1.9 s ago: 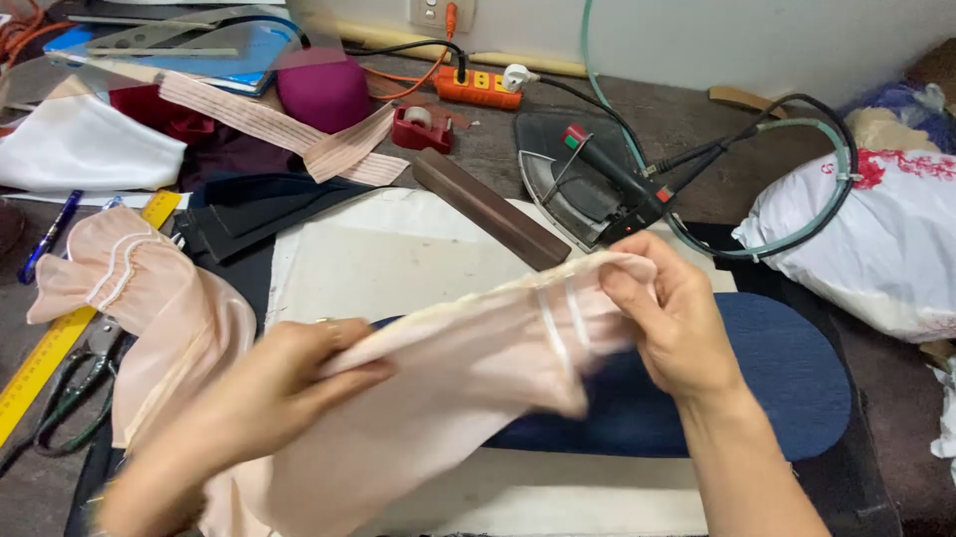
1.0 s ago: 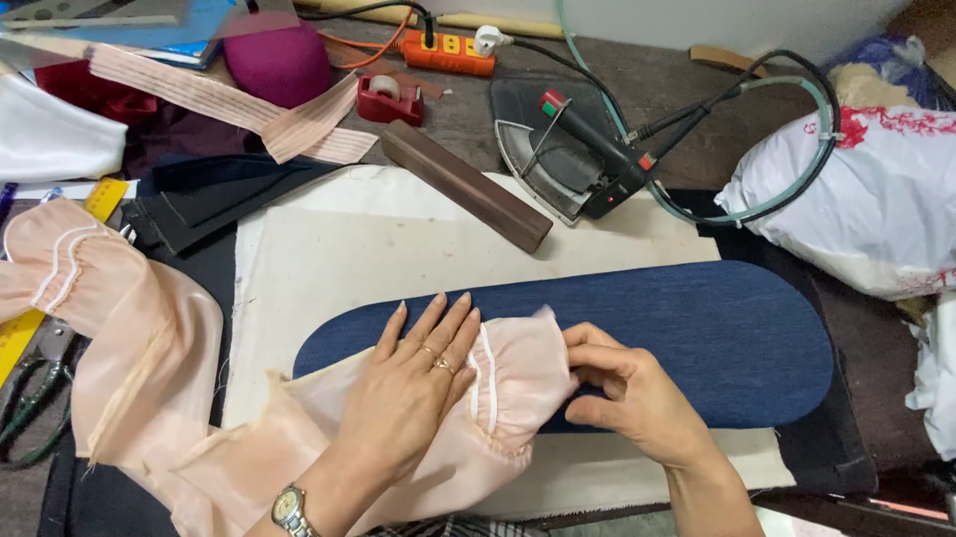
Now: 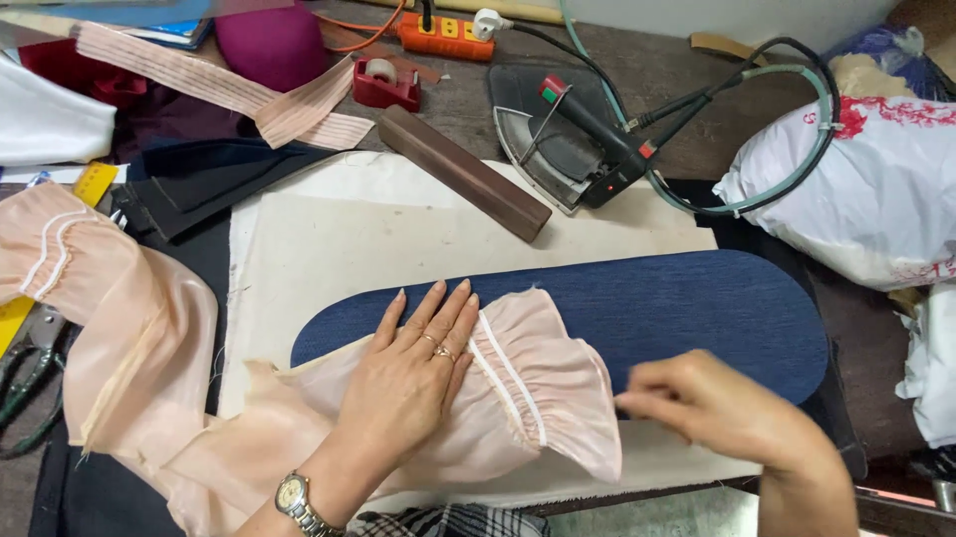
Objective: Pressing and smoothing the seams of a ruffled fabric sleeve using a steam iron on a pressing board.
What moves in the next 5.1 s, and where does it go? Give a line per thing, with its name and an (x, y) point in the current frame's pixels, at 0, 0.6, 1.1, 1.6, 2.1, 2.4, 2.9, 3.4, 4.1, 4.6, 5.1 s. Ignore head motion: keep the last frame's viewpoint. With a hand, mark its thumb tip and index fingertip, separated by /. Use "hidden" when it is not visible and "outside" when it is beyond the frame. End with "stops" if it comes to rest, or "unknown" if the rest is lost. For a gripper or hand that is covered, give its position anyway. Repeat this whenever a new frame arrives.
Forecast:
peach ruffled sleeve: (411, 410) (405, 410) (329, 390) (335, 395) (347, 385) (345, 390) (349, 412) (338, 403) (328, 398) (332, 398) (338, 395)
black steam iron: (571, 145) (571, 145) (571, 145) (571, 145) (571, 145) (587, 141) (642, 124) (599, 257) (645, 252) (620, 148) (573, 136)
left hand: (471, 351)/(477, 297) (371, 373)/(309, 290) (257, 286)/(240, 251) (460, 322)/(450, 307) (528, 359)/(496, 311) (541, 368)/(523, 304) (486, 375)/(476, 339) (466, 363)/(454, 348) (408, 362)/(403, 341) (415, 366)/(410, 341) (578, 388)/(472, 324)
right hand: (617, 404)/(649, 427) (517, 324)/(530, 318) (489, 341)/(495, 333) (506, 314)/(518, 311) (619, 128)/(629, 105) (552, 103)/(564, 128) (619, 63)/(660, 110) (608, 274)/(618, 241) (638, 261)/(647, 243) (580, 109)/(627, 133) (573, 96)/(574, 86)

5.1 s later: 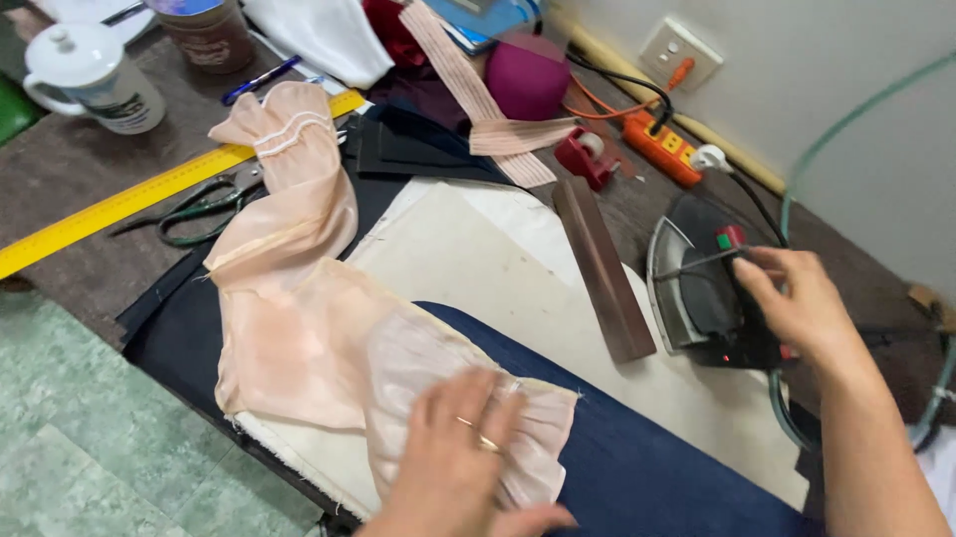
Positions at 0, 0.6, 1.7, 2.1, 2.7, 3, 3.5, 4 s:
peach ruffled sleeve: (381, 365) (325, 372) (312, 284) (337, 186) (348, 230) (353, 228) (353, 229) (338, 275)
black steam iron: (717, 298) (692, 296) stops
left hand: (565, 520)/(517, 393) (420, 409)/(430, 405) (263, 205)/(260, 210) (323, 327)/(323, 319) (362, 389)/(344, 400) (336, 379)/(344, 376) (377, 395)/(349, 402) (426, 449)/(411, 448)
right hand: (741, 267)/(748, 257) (479, 415)/(467, 412) (422, 240)/(414, 244) (419, 272)/(415, 268) (475, 317)/(467, 313) (477, 313)/(470, 309) (472, 317)/(463, 314) (479, 319)/(471, 317)

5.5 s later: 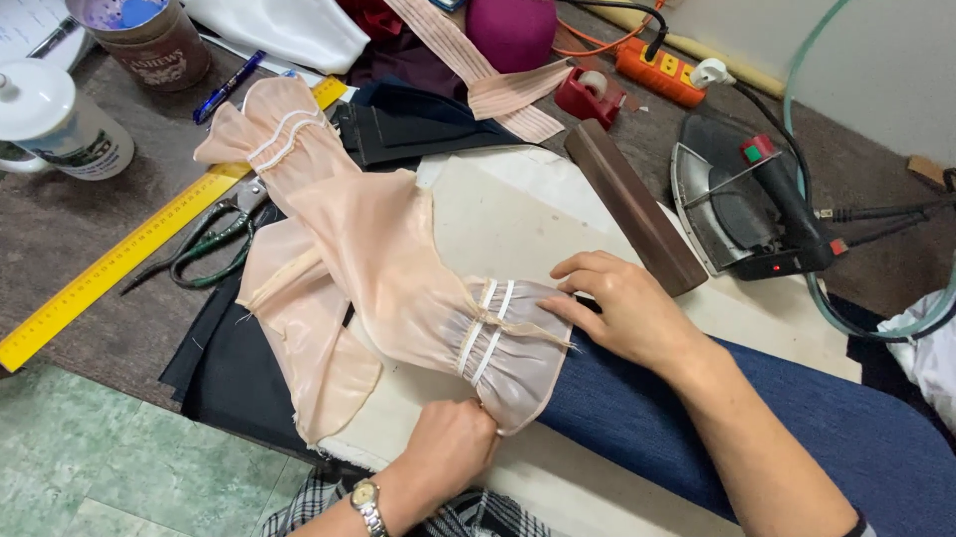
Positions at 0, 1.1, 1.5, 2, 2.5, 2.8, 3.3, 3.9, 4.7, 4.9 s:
left hand: (490, 426)/(475, 437) (490, 482)/(466, 467) (492, 339)/(505, 325) (510, 365)/(533, 327) (517, 389)/(545, 327) (521, 395)/(545, 344) (479, 383)/(504, 329) (466, 355)/(488, 311) (451, 379)/(491, 328) (454, 378)/(491, 325)
right hand: (544, 305)/(552, 301) (547, 363)/(555, 330) (549, 364)/(550, 327) (564, 330)/(557, 328) (584, 361)/(563, 349) (585, 352)/(561, 338) (563, 376)/(537, 349) stops

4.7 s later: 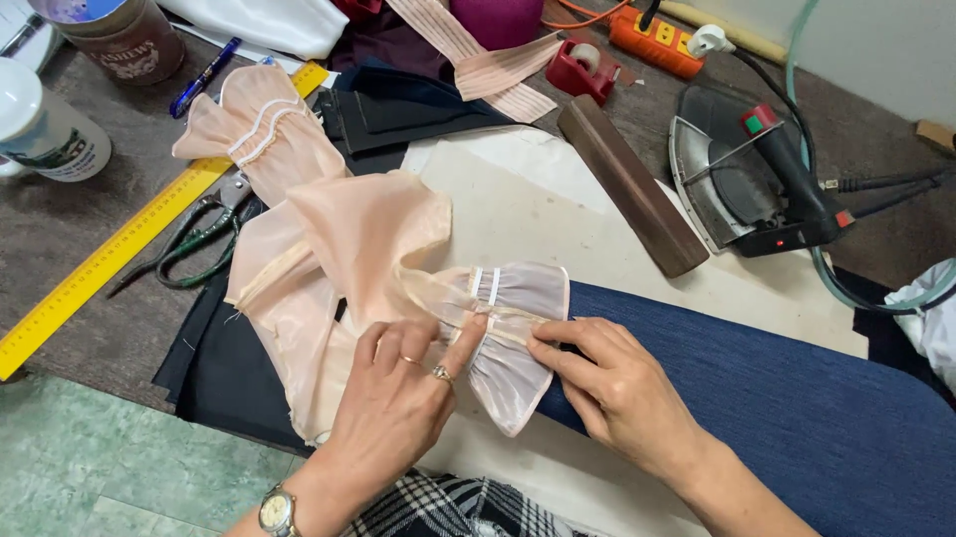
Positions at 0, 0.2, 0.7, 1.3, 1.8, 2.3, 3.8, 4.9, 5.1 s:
peach ruffled sleeve: (396, 268) (395, 269) (392, 270) (387, 271) (390, 271) (393, 267) (384, 280) (378, 287) (376, 283)
black steam iron: (756, 182) (756, 182) (756, 182) (756, 182) (756, 182) (756, 182) (796, 257) (664, 366) (629, 353)
left hand: (441, 374)/(479, 321) (444, 374)/(479, 318) (448, 382)/(471, 325) (471, 370)/(471, 334) (506, 398)/(509, 324) (514, 397)/(541, 326) (514, 403)/(536, 340) (465, 368)/(477, 314) (458, 361)/(474, 313)
right hand: (563, 368)/(530, 347) (560, 367)/(528, 348) (560, 368)/(527, 349) (561, 380)/(528, 356) (558, 390)/(549, 337) (683, 286)/(664, 265) (876, 203)/(901, 247) (666, 374)/(700, 337) (643, 364)/(678, 342)

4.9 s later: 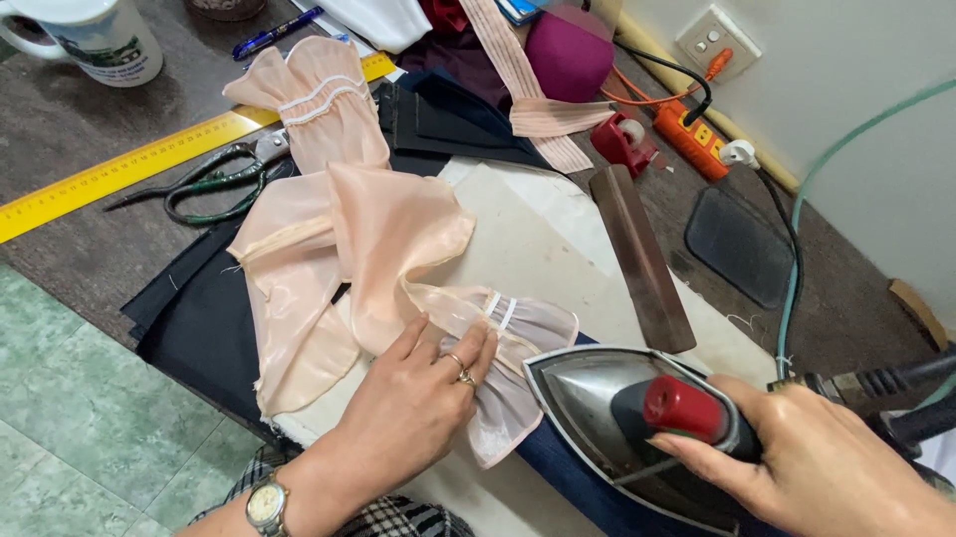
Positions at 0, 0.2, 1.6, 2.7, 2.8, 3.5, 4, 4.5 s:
peach ruffled sleeve: (406, 280) (406, 276) (400, 281) (407, 271) (405, 269) (423, 250) (418, 269) (411, 266)
black steam iron: (657, 433) (630, 411) (588, 364) (764, 403) (805, 380) (750, 285) stops
brown wooden clapper block: (642, 258) (642, 258) (642, 258) (642, 258) (642, 258) (642, 258) (649, 266) (531, 369)
left hand: (466, 382)/(493, 334) (462, 374)/(491, 332) (415, 347)/(448, 323) (437, 347)/(455, 320) (437, 343)/(453, 320) (419, 323)/(444, 296) (407, 345)/(436, 314) (390, 306)/(408, 279)
right hand: (659, 441)/(694, 415) (641, 426)/(676, 414) (581, 381)/(624, 345) (813, 371)/(792, 375) (867, 318)/(844, 357) (759, 242)/(800, 254) (632, 274)/(664, 251) (584, 428)/(574, 346)

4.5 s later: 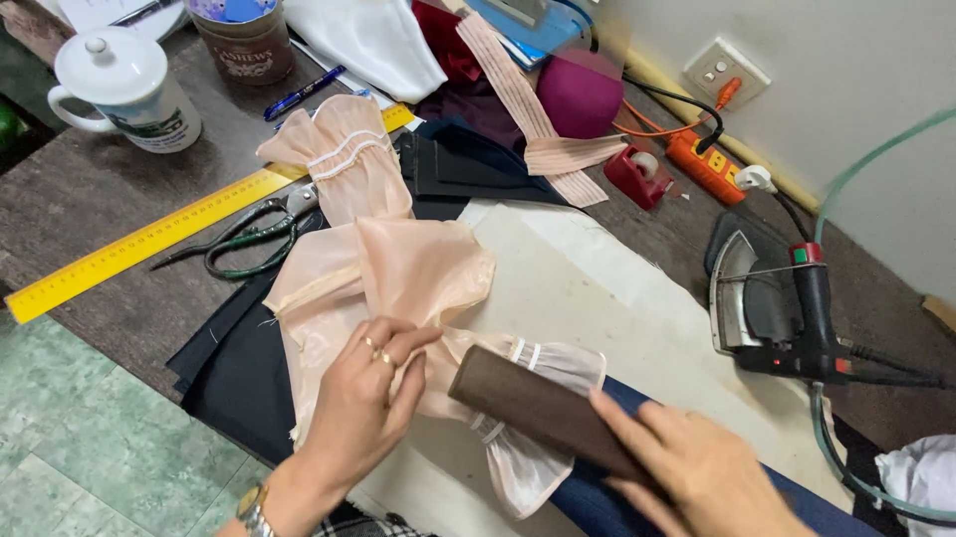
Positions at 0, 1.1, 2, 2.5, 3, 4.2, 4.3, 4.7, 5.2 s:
peach ruffled sleeve: (441, 321) (688, 309) (639, 477) (698, 524) (721, 473) (682, 510) (679, 509) (674, 512) (681, 515)
brown wooden clapper block: (560, 418) hidden (631, 317) stops
left hand: (422, 360)/(438, 334) (565, 199)/(479, 242) (498, 345)/(504, 327) (561, 385)/(527, 393) (563, 318)/(546, 320) (511, 490)/(502, 436) (508, 467)/(502, 413) (579, 389)/(538, 368) (537, 363)/(531, 366)
right hand: (616, 474)/(601, 391) (616, 366)/(615, 299) outside outside outside outside outside outside outside

